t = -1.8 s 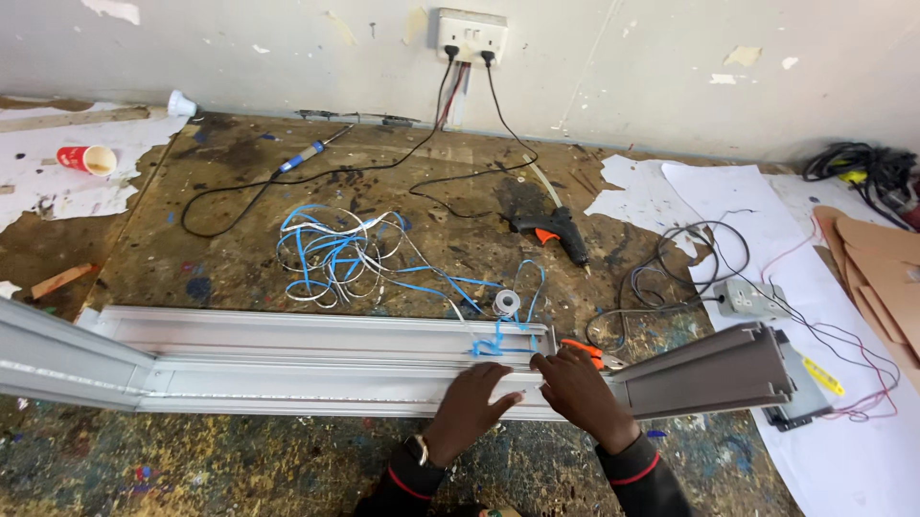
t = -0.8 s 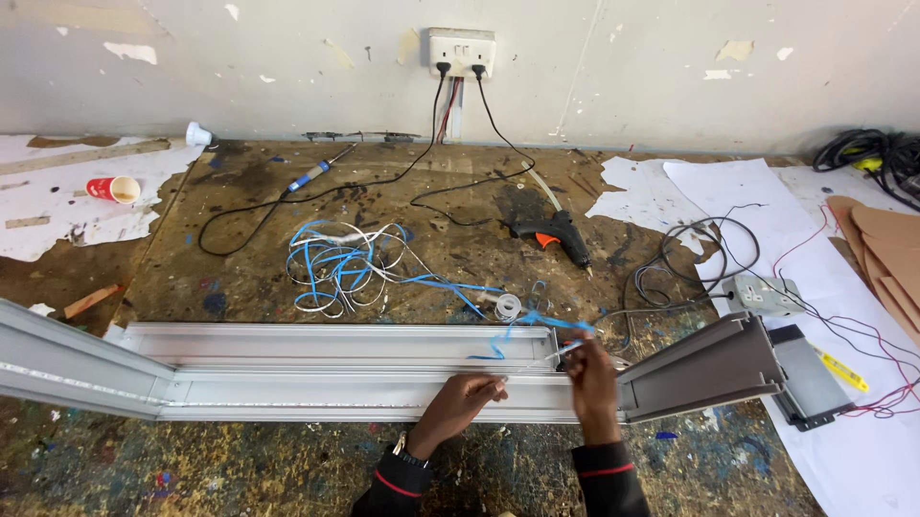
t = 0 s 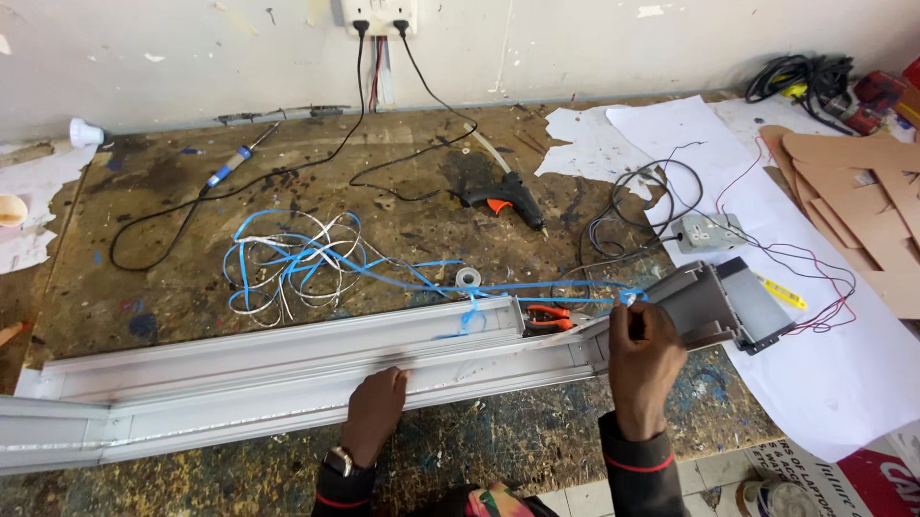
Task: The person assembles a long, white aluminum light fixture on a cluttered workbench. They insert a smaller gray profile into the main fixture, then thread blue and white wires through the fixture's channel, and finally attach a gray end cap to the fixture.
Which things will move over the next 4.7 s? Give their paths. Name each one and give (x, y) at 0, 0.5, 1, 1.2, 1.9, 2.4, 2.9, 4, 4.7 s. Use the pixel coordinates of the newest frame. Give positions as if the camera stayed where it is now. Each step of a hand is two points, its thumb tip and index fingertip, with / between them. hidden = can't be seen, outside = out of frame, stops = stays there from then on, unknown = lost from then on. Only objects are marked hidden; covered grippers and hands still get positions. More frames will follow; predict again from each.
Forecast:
white LED strip: (460, 378) (445, 384) (439, 380) (435, 382) (428, 382) (439, 385) (444, 383) (450, 379) (456, 378)
blue adhesive backing ribbon: (525, 286) (514, 283) (525, 297) (525, 289) (531, 292) (553, 316) (567, 297) stops
left hand: (406, 376)/(396, 396) (393, 407)/(394, 401) (390, 409)/(394, 396) (391, 411)/(395, 398) (394, 418)/(397, 394) (380, 418)/(402, 392) (393, 418)/(403, 392) (409, 416)/(402, 398) (412, 416)/(405, 392)
right hand: (621, 306)/(619, 324) (631, 295)/(633, 323) (662, 301)/(660, 330) (665, 304)/(662, 334) (659, 294)/(651, 326) (668, 337)/(667, 374) (705, 318)/(702, 338) (695, 315)/(701, 317) (696, 314)/(702, 324)

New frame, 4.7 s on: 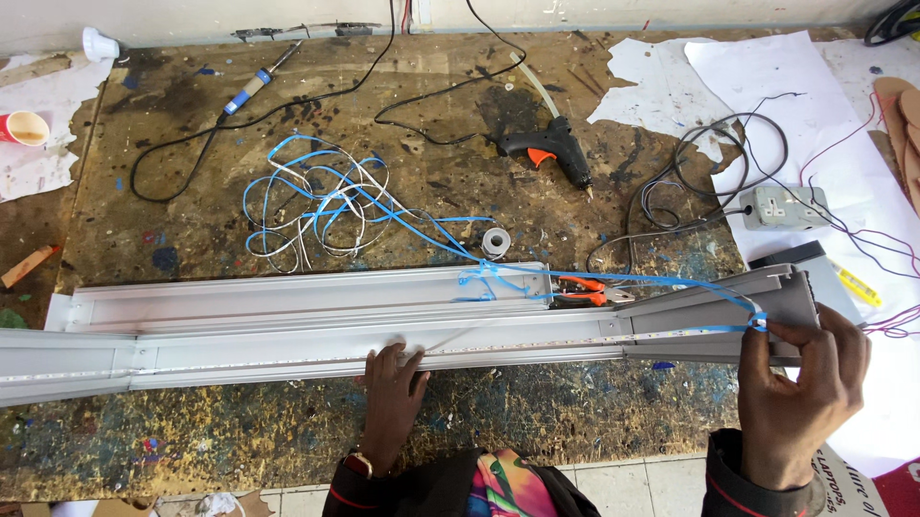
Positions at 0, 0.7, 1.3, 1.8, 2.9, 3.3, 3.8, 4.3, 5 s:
white LED strip: (474, 349) (483, 349) (486, 350) (497, 350) (555, 344) (526, 343) (490, 347) (472, 349) (472, 349)
blue adhesive backing ribbon: (604, 277) (606, 281) (606, 280) (549, 283) stops
left hand: (427, 374)/(422, 349) (449, 371)/(439, 353) (454, 371)/(444, 354) (472, 370)/(464, 350) (546, 338)/(543, 344) (476, 334)/(488, 320) (425, 342)/(418, 350) (427, 352)/(411, 355) (411, 353)/(406, 352)
right hand: (768, 320)/(775, 335) (758, 318)/(772, 332) (757, 318)/(770, 330) (756, 315)/(775, 337) (575, 352)/(569, 350) (579, 332)/(575, 341) (570, 340)/(574, 350) (523, 345)/(516, 359) (579, 332)/(577, 339)

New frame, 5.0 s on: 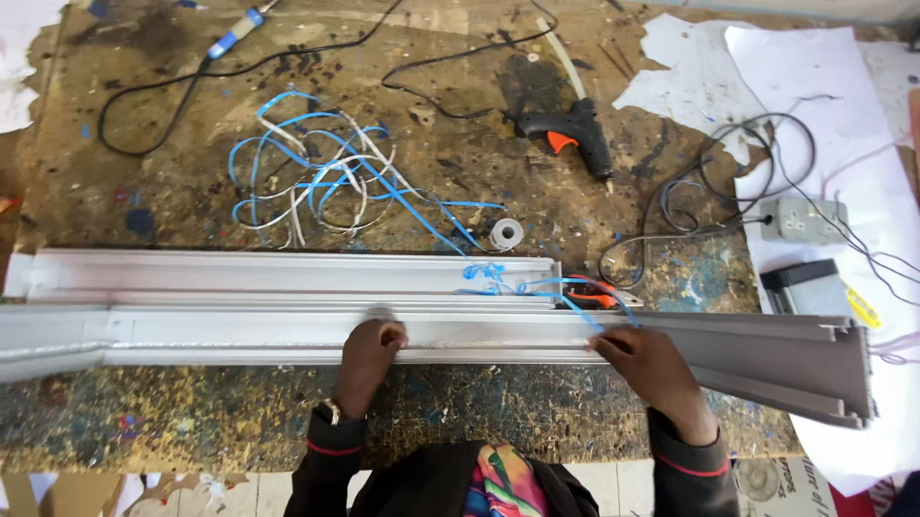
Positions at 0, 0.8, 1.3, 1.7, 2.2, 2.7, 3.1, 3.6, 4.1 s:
white LED strip: (474, 343) (485, 343) (486, 340) (486, 340) (486, 341) (485, 342) (486, 344) (491, 341) (501, 342)
left hand: (408, 340)/(402, 338) (403, 338)/(401, 332) (400, 334)/(400, 330) (399, 333)/(400, 329) (401, 336)/(399, 330) (400, 334)/(402, 330) (400, 335)/(402, 331) (464, 367)/(444, 347) (493, 374)/(474, 350)
right hand: (591, 339)/(586, 344) (603, 338)/(598, 337) (613, 336)/(615, 341) (620, 332)/(627, 339) (618, 333)/(626, 336) (619, 333)/(624, 339) (618, 332)/(620, 342) (614, 334)/(608, 339) (605, 332)/(600, 338)

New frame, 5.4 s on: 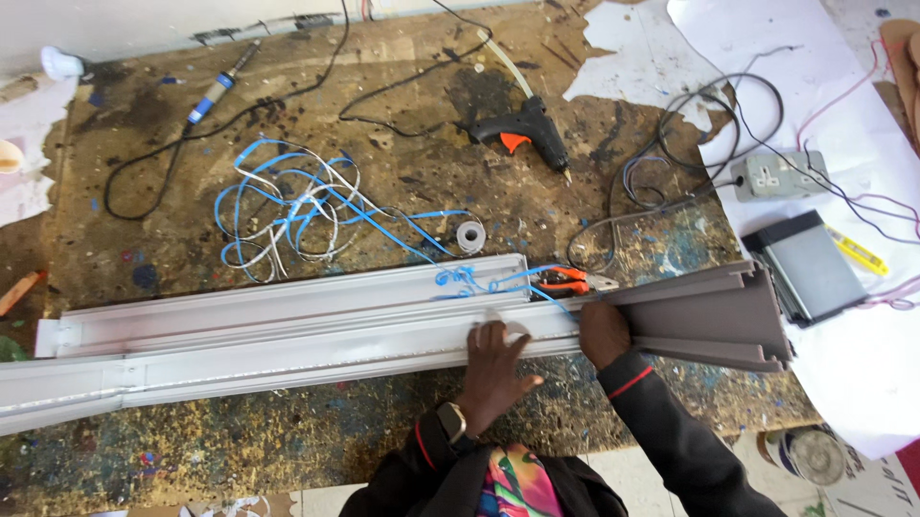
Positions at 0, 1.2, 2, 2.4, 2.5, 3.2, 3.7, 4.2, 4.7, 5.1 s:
white LED strip: (460, 350) (473, 354) (497, 346) (608, 337) (607, 339) (583, 276) (543, 256) (579, 260) (569, 283) (591, 320)
blue adhesive backing ribbon: (517, 276) (517, 276) (517, 276) (589, 340) (589, 343) (596, 345) (600, 331) (588, 322) (617, 324) (650, 306)
left hand: (544, 380)/(528, 340) (559, 375)/(551, 340) (580, 369)/(585, 335) (572, 330)/(575, 330) (577, 322)/(580, 322) (599, 305)/(590, 316) (558, 284)/(560, 285) (575, 276)/(581, 285) (579, 301)/(588, 295) (619, 346)/(633, 341)
right hand: (587, 324)/(590, 329) (593, 325)/(591, 334) (590, 349)/(576, 346) (593, 379)/(595, 383) (594, 379)/(598, 384) (616, 375)/(610, 379) (614, 361)/(628, 334) (587, 341)/(606, 334) (620, 347)/(624, 336) (671, 326)/(676, 302)

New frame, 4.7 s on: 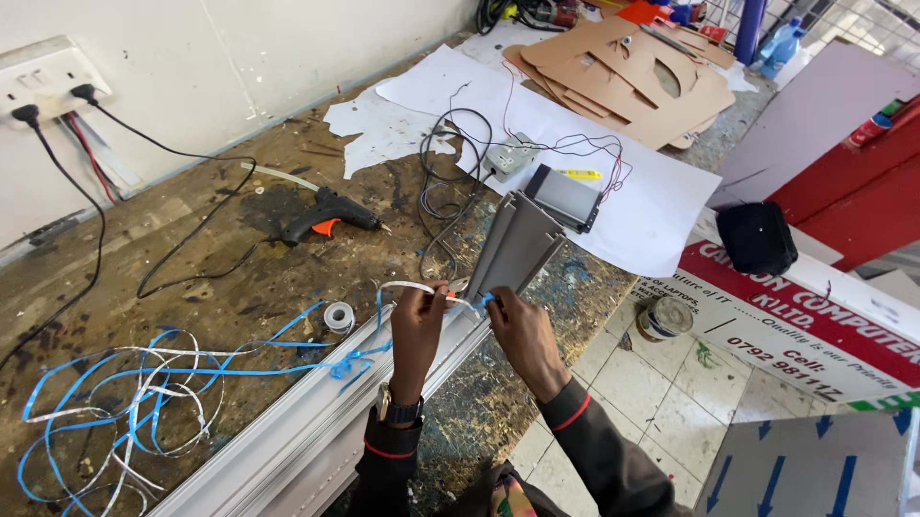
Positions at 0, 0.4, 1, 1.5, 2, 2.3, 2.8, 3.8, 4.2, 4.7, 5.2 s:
white LED strip: (428, 289) (459, 299) (445, 285) (427, 257) (408, 219) (400, 196) (373, 226) (485, 268) (490, 281) (493, 288) (498, 287)
blue adhesive backing ribbon: (483, 302) (488, 265) (480, 199) (398, 216) (433, 220) (433, 201) (353, 191) (438, 261) stops
left hand: (442, 293)/(446, 286) (487, 303)/(492, 293) (468, 301)/(438, 265) (463, 262)/(457, 240) (468, 229)/(466, 215) (454, 192)/(451, 173) (289, 123)/(307, 127) (487, 342)/(476, 328) (495, 342)/(479, 325) (502, 342)/(481, 325) (492, 337)/(487, 327)
right hand: (491, 308)/(489, 300) (495, 254)/(488, 240) (527, 121)/(516, 115) (436, 203)/(398, 158) (456, 294)/(465, 283) (451, 277)/(470, 284) (482, 271)/(490, 283) (500, 246)/(507, 245) (507, 243)/(512, 253) (505, 243)/(515, 257) (502, 245)/(509, 240)

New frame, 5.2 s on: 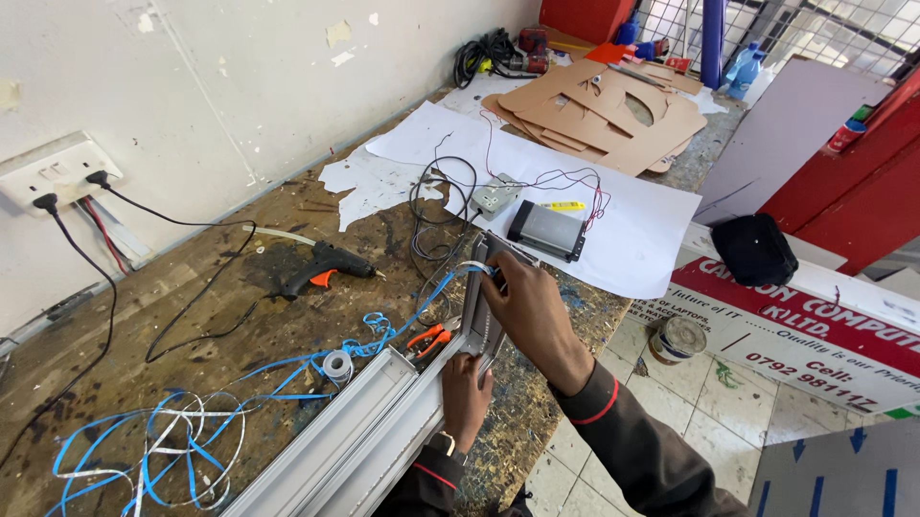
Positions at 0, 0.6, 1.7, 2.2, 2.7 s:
white LED strip: (486, 319) (488, 321) (491, 316) (500, 302) (503, 297)
left hand: (489, 370)/(483, 360) (491, 369)/(485, 355) (491, 358)/(487, 357) (484, 352)/(484, 358) (482, 348)/(480, 353)
right hand: (479, 278)/(486, 274) (480, 282)/(487, 278) (488, 276)/(501, 272) (502, 261)/(516, 255) (502, 254)/(521, 257)

